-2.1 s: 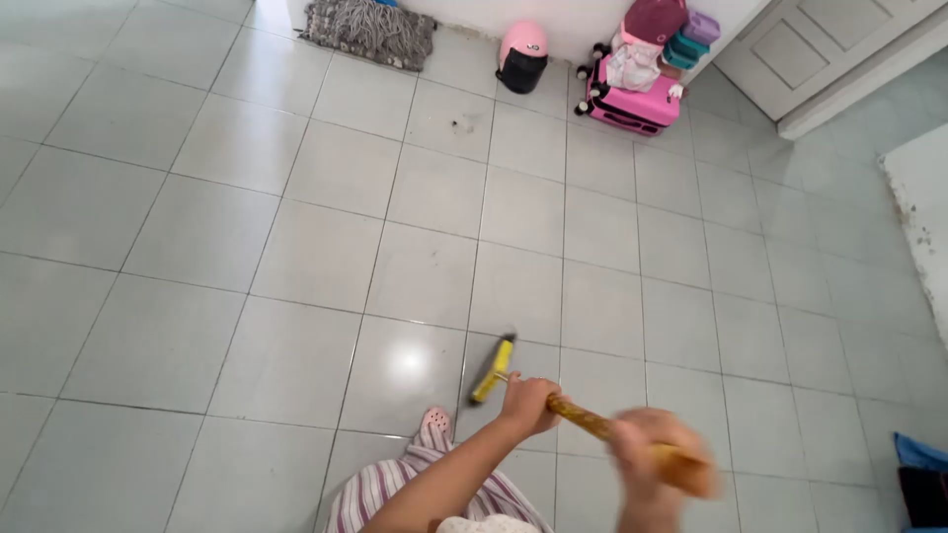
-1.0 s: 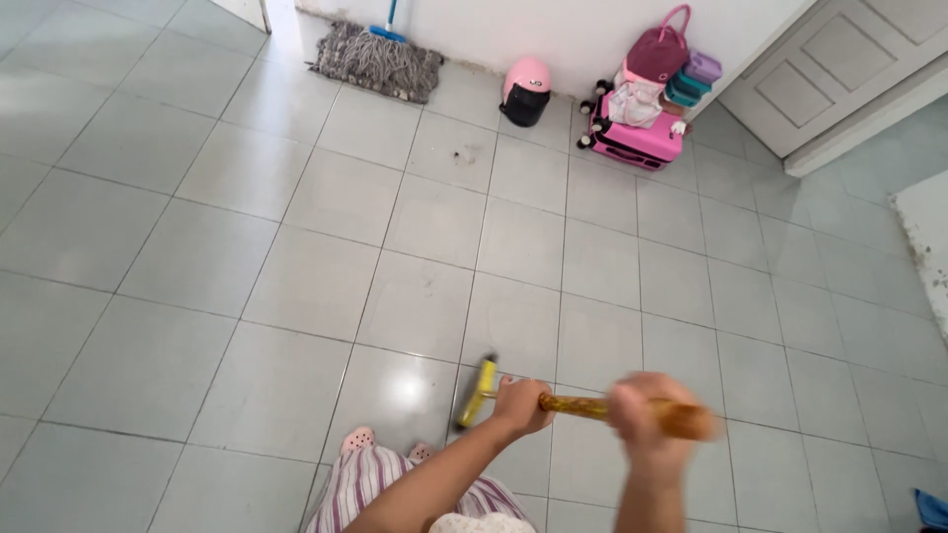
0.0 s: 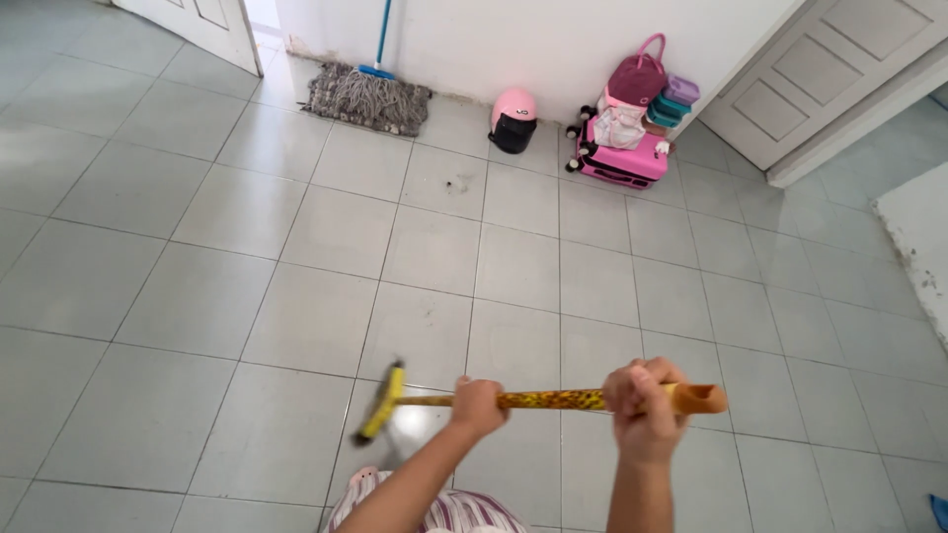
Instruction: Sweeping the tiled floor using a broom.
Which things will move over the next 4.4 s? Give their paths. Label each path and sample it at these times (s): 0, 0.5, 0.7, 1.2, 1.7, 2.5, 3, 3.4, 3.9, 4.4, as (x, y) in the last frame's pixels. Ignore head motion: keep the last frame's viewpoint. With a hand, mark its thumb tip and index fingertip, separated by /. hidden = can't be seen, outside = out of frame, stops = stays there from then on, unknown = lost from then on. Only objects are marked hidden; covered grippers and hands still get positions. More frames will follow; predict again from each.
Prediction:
yellow broom with leopard-print handle: (508, 400) (498, 418) (468, 409) (501, 407) (487, 425) (529, 432) (496, 416) (464, 400) (534, 356) (443, 318)
left hand: (503, 406)/(498, 407) (500, 422)/(496, 423) (464, 413)/(459, 414) (491, 413)/(490, 412) (500, 423)/(497, 412) (518, 438)/(516, 440) (494, 413)/(486, 420) (455, 392)/(448, 402) (547, 370)/(537, 371) (450, 329)/(442, 337)
right hand: (639, 371)/(645, 401) (517, 398)/(532, 418) (532, 394)/(542, 415) (625, 388)/(627, 415) (489, 409)/(508, 423) (663, 420)/(665, 446) (562, 412)/(574, 431) (577, 394)/(577, 409) (530, 327)/(544, 340) (503, 298)/(512, 317)

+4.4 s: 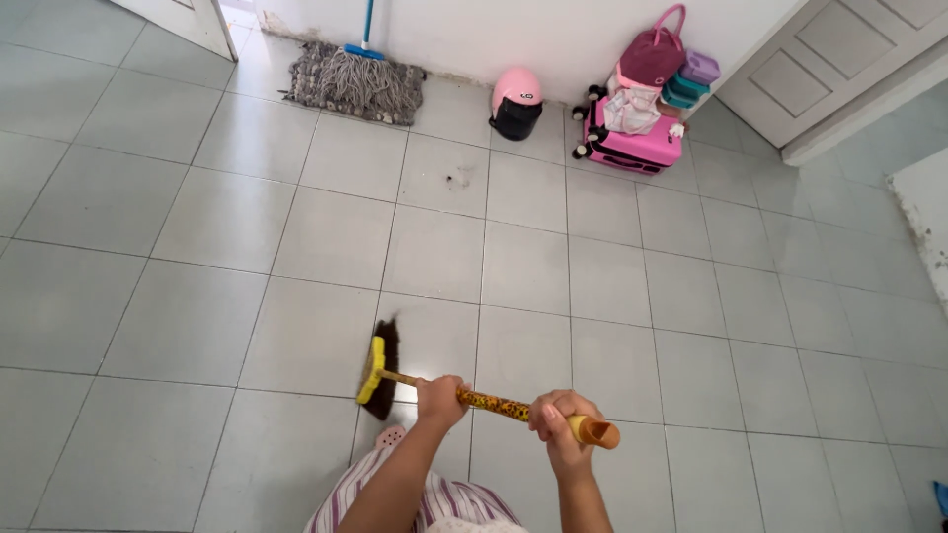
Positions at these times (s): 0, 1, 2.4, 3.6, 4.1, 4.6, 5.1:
yellow broom with leopard-print handle: (468, 397) (538, 379) (520, 381) (521, 379) (506, 373) (534, 391) (455, 356)
left hand: (471, 388)/(462, 397) (545, 371)/(531, 382) (509, 386)/(507, 389) (510, 385)/(507, 386) (494, 379)/(491, 378) (552, 395)/(555, 377) (456, 357)/(448, 366)
right hand: (548, 405)/(558, 427) (577, 382)/(592, 402) (596, 368)/(605, 391) (584, 364)/(594, 386) (627, 363)/(626, 377) (513, 370)/(528, 386) (540, 348)/(545, 371)

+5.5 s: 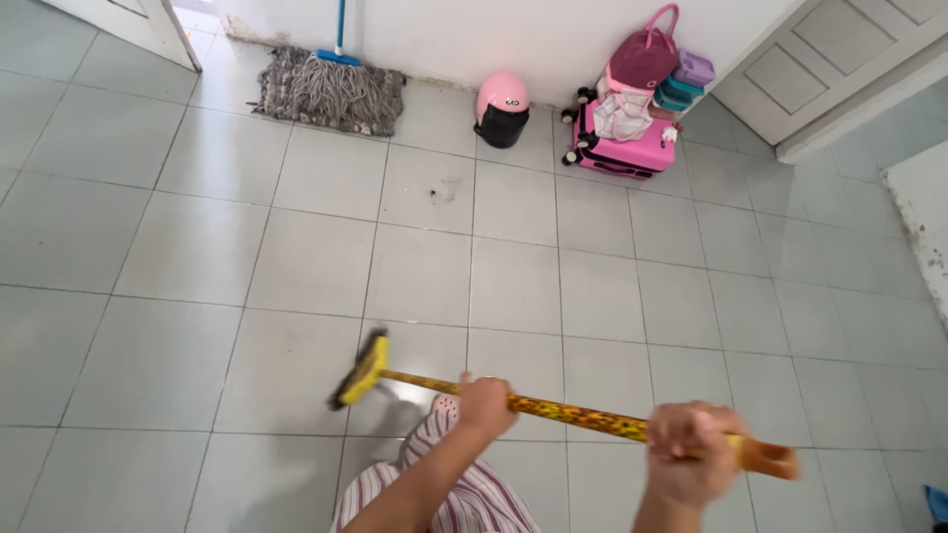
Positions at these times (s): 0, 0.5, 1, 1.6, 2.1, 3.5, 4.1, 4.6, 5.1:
yellow broom with leopard-print handle: (517, 403) (550, 348) (483, 330) (560, 321) (487, 307) (457, 303) (566, 314) (489, 304) (574, 301)
left hand: (511, 405)/(512, 406) (556, 348)/(546, 353) (475, 334)/(469, 342) (557, 338)/(554, 340) (487, 314)/(482, 319) (447, 310)/(446, 310) (564, 330)/(560, 332) (482, 317)/(479, 317) (561, 318)/(559, 321)
right hand: (708, 422)/(700, 444) (572, 339)/(589, 355) (570, 310)/(579, 329) (605, 298)/(614, 307) (573, 289)/(582, 308) (561, 279)/(565, 299) (585, 285)/(593, 290) (573, 277)/(580, 298) (692, 256)/(698, 282)

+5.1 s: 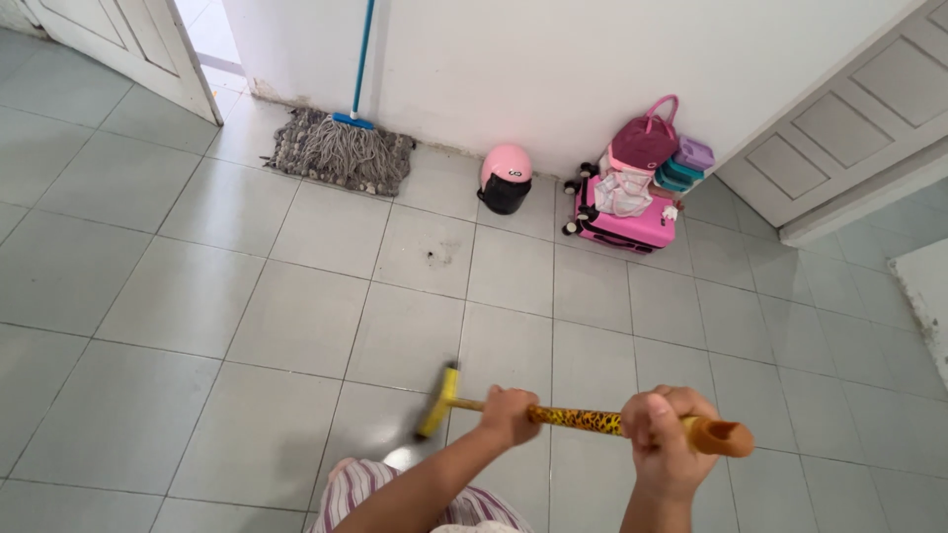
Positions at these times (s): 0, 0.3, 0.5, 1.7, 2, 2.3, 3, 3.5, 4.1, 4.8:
yellow broom with leopard-print handle: (539, 413) (540, 433) (513, 421) (550, 345) (496, 316) (448, 293) (506, 275) (439, 260) (538, 268) (465, 278)
left hand: (533, 419)/(531, 422) (551, 417)/(557, 418) (504, 423)/(505, 423) (549, 354)/(546, 355) (501, 331)/(498, 331) (449, 307)/(444, 311) (518, 301)/(514, 302) (438, 283)/(438, 280) (535, 298)/(537, 301) (462, 295)/(456, 299)
right hand: (654, 399)/(659, 428) (527, 406)/(543, 424) (558, 411)/(569, 432) (556, 318)/(562, 324) (517, 292)/(526, 307) (530, 272)/(533, 288) (488, 225)/(495, 228) (502, 230)/(510, 249) (584, 210)/(589, 225) (519, 244)/(528, 259)

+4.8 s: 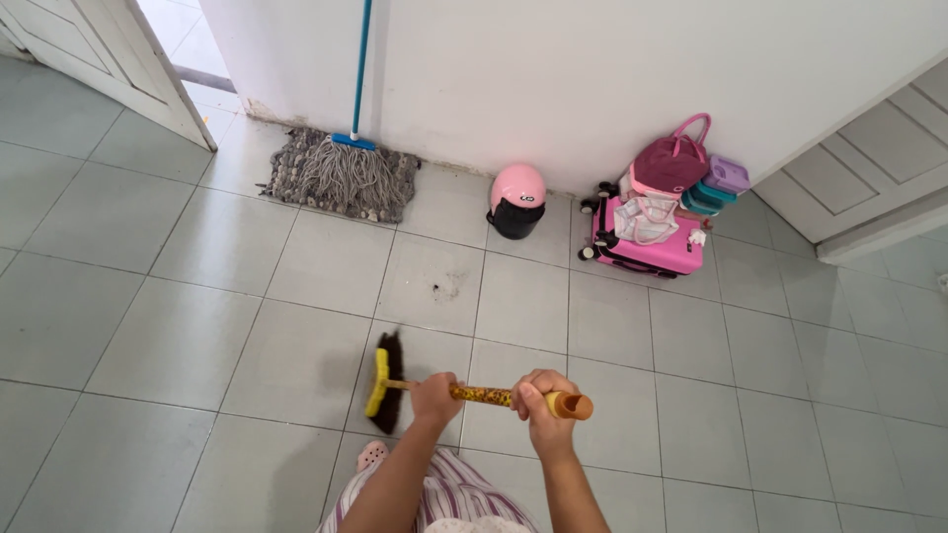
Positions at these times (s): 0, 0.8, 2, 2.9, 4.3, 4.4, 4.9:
yellow broom with leopard-print handle: (462, 391) (541, 422) (538, 415) (412, 389) (486, 313) (504, 305) (563, 303)
left hand: (462, 388)/(455, 392) (562, 425)/(566, 411) (539, 417)/(538, 422) (417, 397)/(416, 388) (474, 320)/(470, 322) (489, 319)/(489, 315) (581, 319)/(578, 316)
right hand: (524, 383)/(534, 403) (527, 411)/(538, 422) (598, 400)/(603, 420) (496, 402)/(499, 423) (598, 291)/(597, 308) (632, 279)/(629, 296) (558, 269)/(568, 274)

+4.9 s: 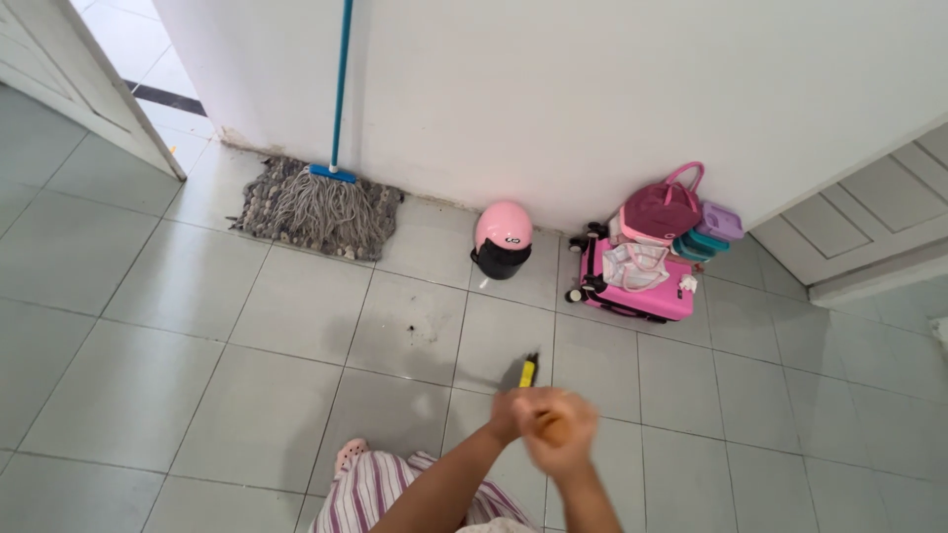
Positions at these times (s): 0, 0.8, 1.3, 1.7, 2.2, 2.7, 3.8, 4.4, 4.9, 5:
yellow broom with leopard-print handle: (533, 415) (449, 375) (500, 398) (428, 376) (467, 388) (461, 403) (483, 409) (442, 377) (548, 340) (546, 330)
left hand: (556, 415)/(554, 409) (447, 384)/(449, 376) (513, 397)/(509, 395) (432, 374)/(426, 381) (470, 395)/(470, 392) (478, 407)/(473, 403) (511, 401)/(525, 395) (434, 381)/(432, 378) (545, 353)/(541, 356) (548, 350)/(543, 353)
right hand: (521, 404)/(533, 414) (581, 375)/(578, 392) (480, 377)/(492, 393) (507, 368)/(513, 389) (596, 360)/(596, 382) (439, 387)/(452, 398) (453, 389)/(472, 396) (539, 367)/(542, 386) (685, 316)/(676, 330) (593, 299)/(594, 300)

